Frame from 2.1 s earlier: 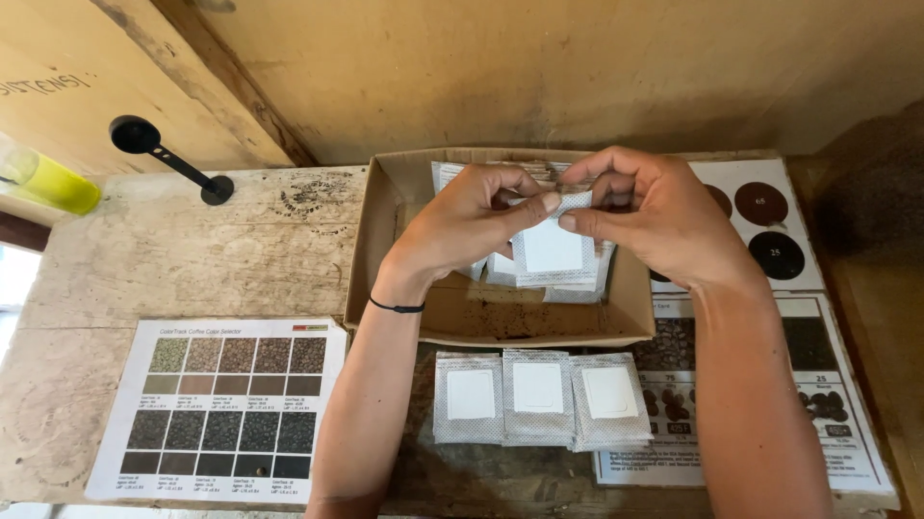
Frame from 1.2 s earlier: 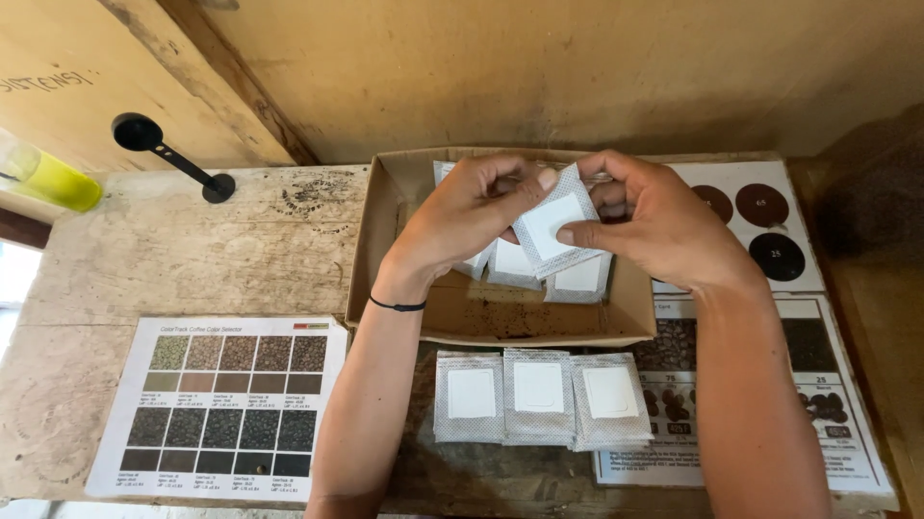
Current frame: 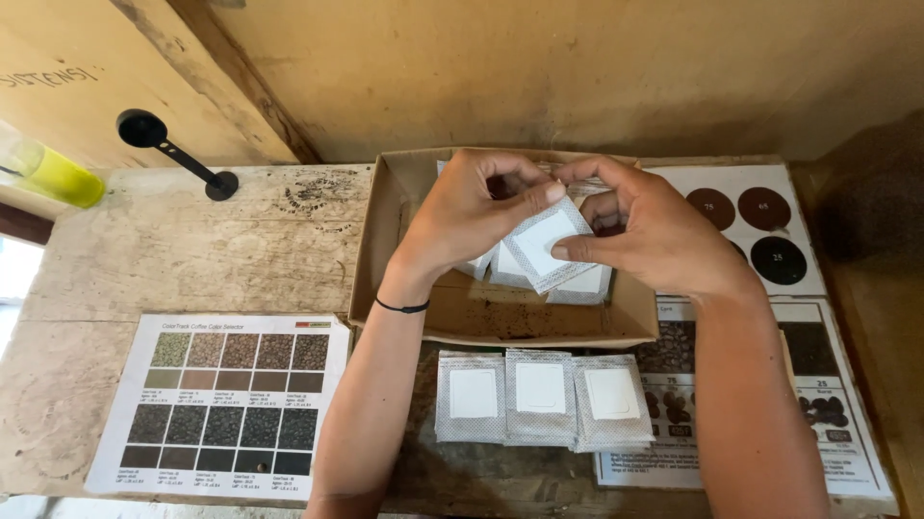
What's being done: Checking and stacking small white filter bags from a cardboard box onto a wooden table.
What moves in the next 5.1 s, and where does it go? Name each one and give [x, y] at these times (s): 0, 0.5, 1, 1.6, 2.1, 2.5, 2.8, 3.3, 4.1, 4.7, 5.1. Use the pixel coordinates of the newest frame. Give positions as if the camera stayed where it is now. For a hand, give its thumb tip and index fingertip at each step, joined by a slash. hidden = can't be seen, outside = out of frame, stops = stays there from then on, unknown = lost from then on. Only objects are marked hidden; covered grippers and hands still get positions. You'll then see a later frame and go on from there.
white filter bag: [549, 241] [558, 224] [563, 202] [560, 238] [461, 394] [461, 411] [466, 404] [465, 405] [469, 399] stops
left hand: [565, 186]/[561, 195] [550, 215]/[551, 214] [555, 200]/[543, 205] [526, 238]/[527, 236] [442, 425]/[438, 406] [442, 427]/[417, 448] [443, 424]/[422, 445] [449, 420]/[420, 442] [481, 453]/[478, 445] [496, 451]/[482, 446] [527, 445]/[496, 451]
right hand: [553, 253]/[549, 171] [564, 244]/[559, 168] [578, 227]/[581, 164] [587, 253]/[587, 202] [476, 393]/[462, 352] [468, 392]/[464, 365] [480, 382]/[482, 374] [489, 438]/[481, 424] [515, 458]/[514, 445] [520, 464]/[520, 447] [539, 442]/[540, 433]

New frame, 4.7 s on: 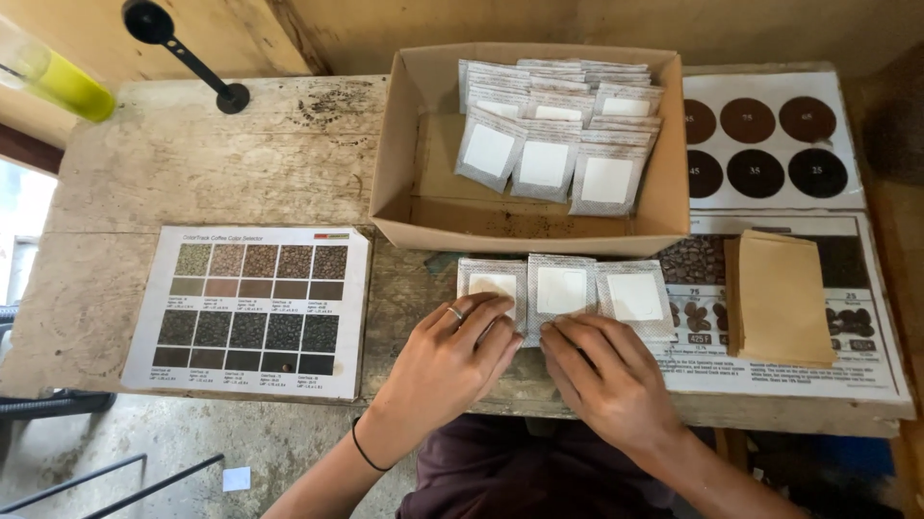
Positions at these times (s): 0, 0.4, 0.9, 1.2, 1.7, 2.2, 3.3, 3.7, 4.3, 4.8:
white filter bag: [488, 150] [488, 150] [488, 150] [488, 150] [504, 167] [524, 124] [573, 107] [582, 115] [565, 125] [566, 120]
left hand: [517, 336]/[504, 331] [551, 321]/[520, 328] [475, 125]/[486, 104] [475, 143]/[488, 111] [482, 157]/[489, 142] [504, 104]/[506, 108] [570, 151]/[566, 157] [580, 131]/[575, 141] [567, 75]/[570, 99] [555, 72]/[559, 98]
right hand: [541, 351]/[542, 332] [561, 326]/[564, 313] [583, 100]/[576, 102] [548, 128]/[547, 124] [574, 85]/[567, 87] [563, 71]/[553, 122] [587, 80]/[588, 62] [579, 83]/[584, 59] [583, 92]/[582, 82] [582, 83]/[588, 70]

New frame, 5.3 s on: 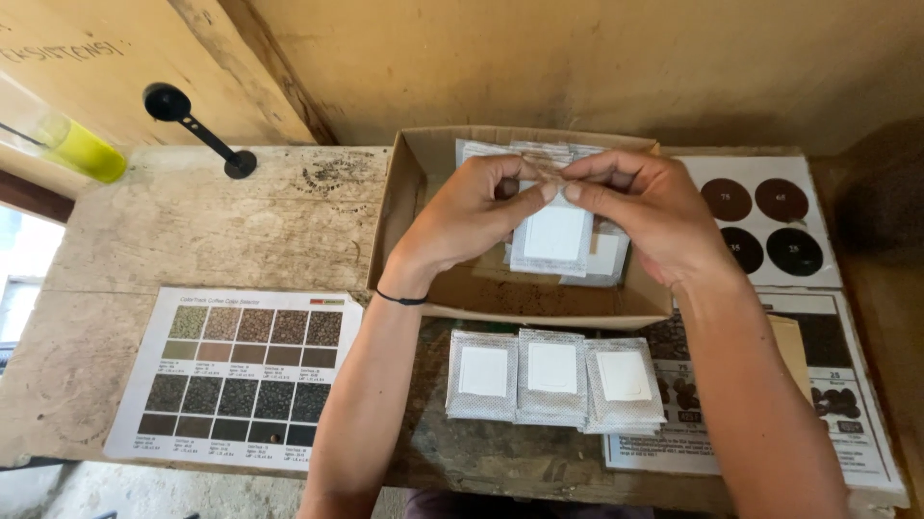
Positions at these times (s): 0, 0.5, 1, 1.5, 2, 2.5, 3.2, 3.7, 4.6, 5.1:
white filter bag: [553, 231] [552, 230] [548, 227] [547, 224] [547, 213] [545, 211] [538, 226] [553, 239] [558, 230] [563, 213]
left hand: [557, 186]/[561, 194] [552, 208]/[553, 214] [541, 194]/[545, 213] [538, 173]/[547, 207] [545, 209]/[536, 217] [539, 209]/[529, 213] [534, 197]/[531, 206] [551, 207]/[548, 218] [539, 188]/[544, 201] [547, 182]/[550, 181]
right hand: [562, 189]/[565, 175] [566, 191]/[565, 206] [564, 186]/[565, 210] [563, 190]/[575, 213] [546, 209]/[547, 200] [565, 185]/[576, 200] [549, 219]/[563, 229] [556, 231]/[578, 239] [570, 249]/[570, 236] [575, 232]/[586, 227]

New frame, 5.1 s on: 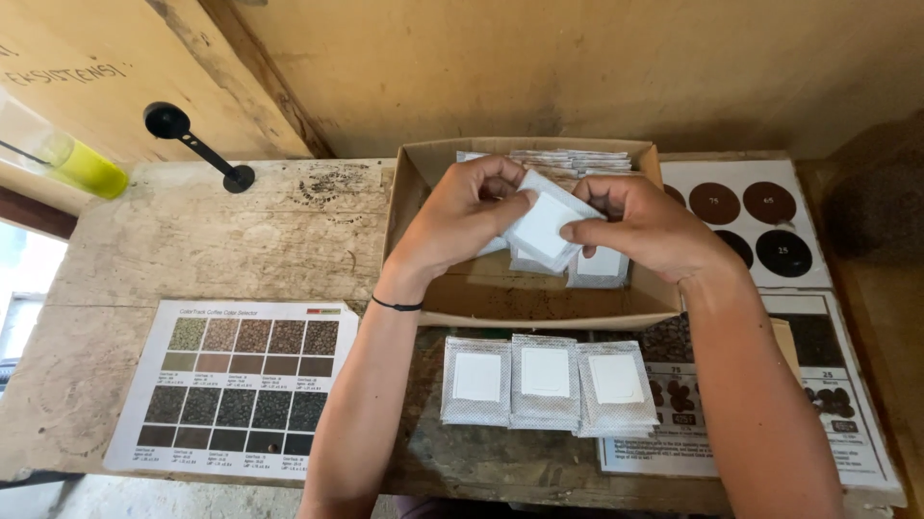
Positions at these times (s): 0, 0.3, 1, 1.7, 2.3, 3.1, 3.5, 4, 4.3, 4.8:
white filter bag: [549, 221] [558, 222] [557, 208] [572, 197] [722, 307] [681, 378] [678, 381] [666, 381] stops
left hand: [532, 190]/[536, 190] [540, 216]/[542, 208] [542, 226]/[539, 221] [568, 213]/[551, 217] [685, 332]/[682, 332] [646, 429]/[639, 415] [641, 433]/[636, 417] [638, 433]/[631, 419] [635, 428]/[622, 420] [627, 435]/[610, 423]
right hand: [561, 239]/[572, 234] [577, 214]/[568, 213] [567, 226]/[562, 209] [563, 194]/[578, 191] [723, 319]/[748, 292] [685, 390]/[693, 382] [678, 408]/[686, 386] [670, 423]/[666, 395] [665, 416]/[652, 390] [664, 416]/[656, 388]

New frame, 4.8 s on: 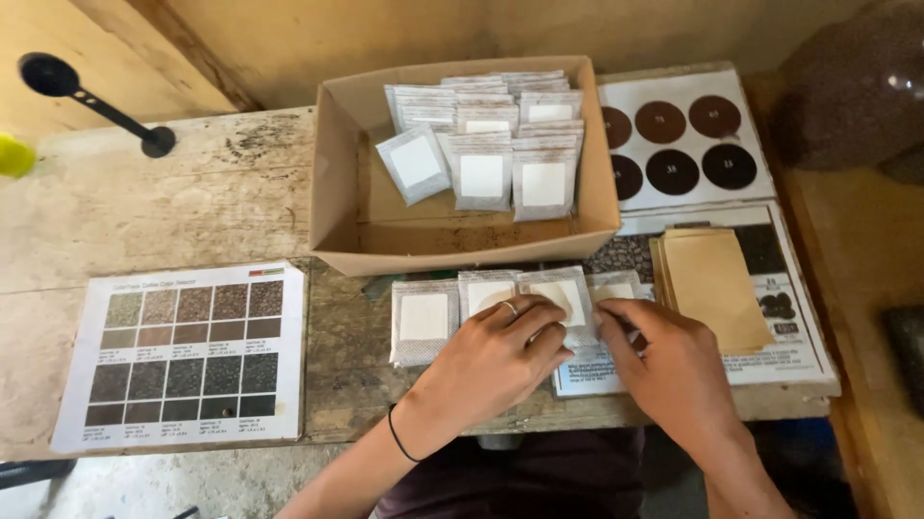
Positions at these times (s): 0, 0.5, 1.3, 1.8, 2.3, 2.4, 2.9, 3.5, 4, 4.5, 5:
white filter bag: [544, 185] [544, 185] [539, 188] [541, 185] [529, 127] [522, 116] [505, 148] [505, 149] [510, 152] [509, 145] [496, 103]
left hand: [567, 352]/[550, 342] [390, 139]/[407, 140] [456, 171]/[452, 167] [457, 165]/[454, 161] [510, 157]/[515, 123] [494, 119]/[486, 121] [482, 105]/[487, 106] [480, 98]/[488, 112] [488, 102]/[496, 107] [482, 97]/[494, 105] [460, 56]/[472, 61]
right hand: [607, 332]/[599, 306] [545, 173]/[529, 156] [537, 162]/[533, 148] [546, 160]/[543, 163] [556, 91]/[555, 83] [555, 101]/[559, 76] [507, 103]/[502, 106] [515, 102]/[515, 101] [498, 94]/[504, 112] [492, 97]/[498, 106] [475, 162]/[481, 121]

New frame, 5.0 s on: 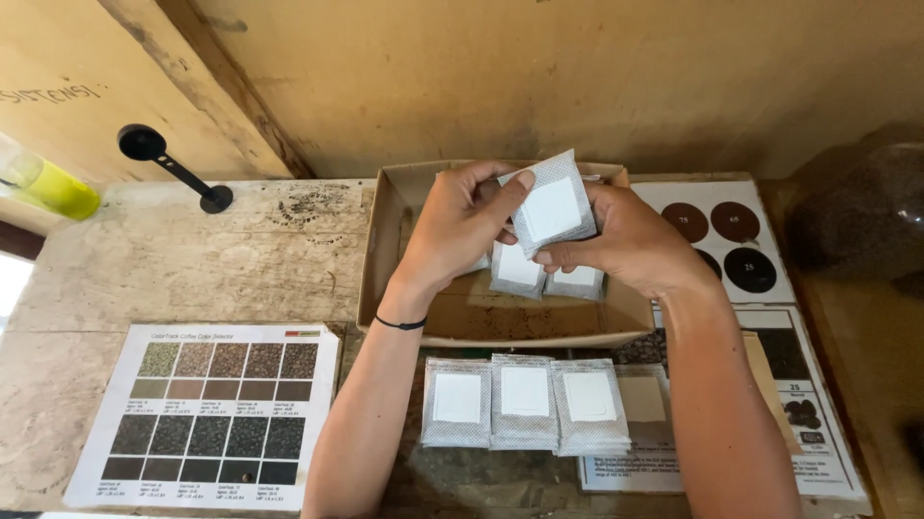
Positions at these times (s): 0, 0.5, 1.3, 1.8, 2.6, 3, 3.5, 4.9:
white filter bag: [549, 206] [547, 216] [534, 228] [525, 231] [546, 225] [553, 207] [545, 202] [665, 396]
left hand: [531, 178]/[536, 177] [527, 172]/[537, 192] [541, 190]/[547, 178] [520, 230]/[523, 204] [534, 225]/[529, 228] [557, 206]/[554, 214] [540, 204]/[545, 201] [641, 466]/[658, 461]
right hand: [533, 264]/[538, 226] [536, 265]/[536, 225] [531, 282]/[522, 238] [568, 264]/[550, 213] [556, 212]/[557, 211] [555, 213]/[563, 184] [582, 203]/[585, 209] [676, 404]/[692, 394]

